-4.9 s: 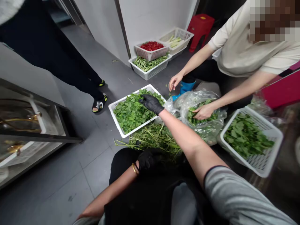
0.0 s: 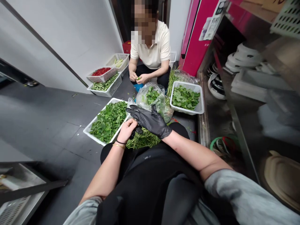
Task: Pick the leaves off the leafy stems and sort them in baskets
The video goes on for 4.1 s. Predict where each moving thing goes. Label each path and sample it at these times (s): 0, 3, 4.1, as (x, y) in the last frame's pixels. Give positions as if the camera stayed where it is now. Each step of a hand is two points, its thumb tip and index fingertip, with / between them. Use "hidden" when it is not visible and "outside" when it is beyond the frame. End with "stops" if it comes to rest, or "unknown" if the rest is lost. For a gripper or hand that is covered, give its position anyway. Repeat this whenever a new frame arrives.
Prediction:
left hand: (138, 120)/(135, 125) (114, 109)/(115, 112) (149, 110)/(148, 113)
right hand: (149, 104)/(132, 107) (167, 125)/(160, 116) (156, 125)/(157, 103)

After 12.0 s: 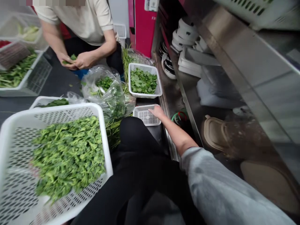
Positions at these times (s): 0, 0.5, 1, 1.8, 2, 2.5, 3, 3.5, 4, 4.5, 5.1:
large white perforated basket of light green vegetables: hidden hidden (89, 157) (91, 173) (88, 176) (94, 175) (90, 176) stops
small white perforated basket: (147, 116) (147, 112) (122, 153) stops
small green vegetable piece: hidden hidden hidden hidden hidden hidden (96, 159) (78, 169) (82, 169) (72, 172) (81, 164)
right hand: (148, 109)/(154, 106) (136, 109)/(136, 108) (118, 124)/(118, 118) (105, 167)/(104, 167) (103, 165)/(101, 164) (114, 147)/(118, 145) (103, 160)/(107, 157) (79, 171)/(87, 168) (88, 168)/(94, 167) (58, 184)/(66, 182) (84, 168)/(84, 168)

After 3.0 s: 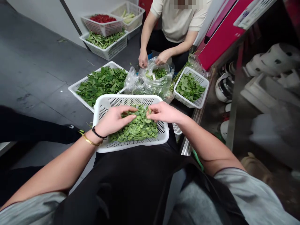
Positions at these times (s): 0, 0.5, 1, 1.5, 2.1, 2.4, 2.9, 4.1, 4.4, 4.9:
small green vegetable piece: (143, 113) (137, 109) (135, 112) (130, 110) (125, 113) hidden hidden hidden hidden hidden
small green vegetable piece: hidden hidden hidden hidden hidden hidden hidden (128, 111) (133, 107) (158, 97)
left hand: (138, 117)/(138, 113) (140, 114)/(138, 117) (134, 115)/(133, 116) (125, 106)/(124, 109) (125, 117)/(123, 115) (124, 115)/(123, 117) (124, 112)/(120, 109) (132, 113)/(126, 116) (130, 108)/(125, 116) (117, 119)/(117, 112)
right hand: (145, 118)/(147, 118) (137, 111)/(138, 113) (137, 114)/(139, 117) (123, 110)/(125, 113) (125, 116)/(124, 117) (133, 103)/(132, 109) (129, 113)/(130, 115) (130, 114)/(132, 116) (126, 107)/(128, 113) (152, 89)/(151, 95)

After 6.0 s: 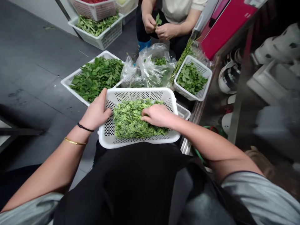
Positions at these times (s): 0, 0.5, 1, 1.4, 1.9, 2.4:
left hand: (111, 108)/(108, 88) (134, 110)/(135, 112) (133, 111)/(136, 113) (143, 117)/(139, 118) (139, 122)/(140, 125) (143, 113)/(141, 120)
right hand: (143, 118)/(145, 118) (140, 110)/(142, 111) (142, 99)/(147, 104) (146, 116)/(146, 119) unknown

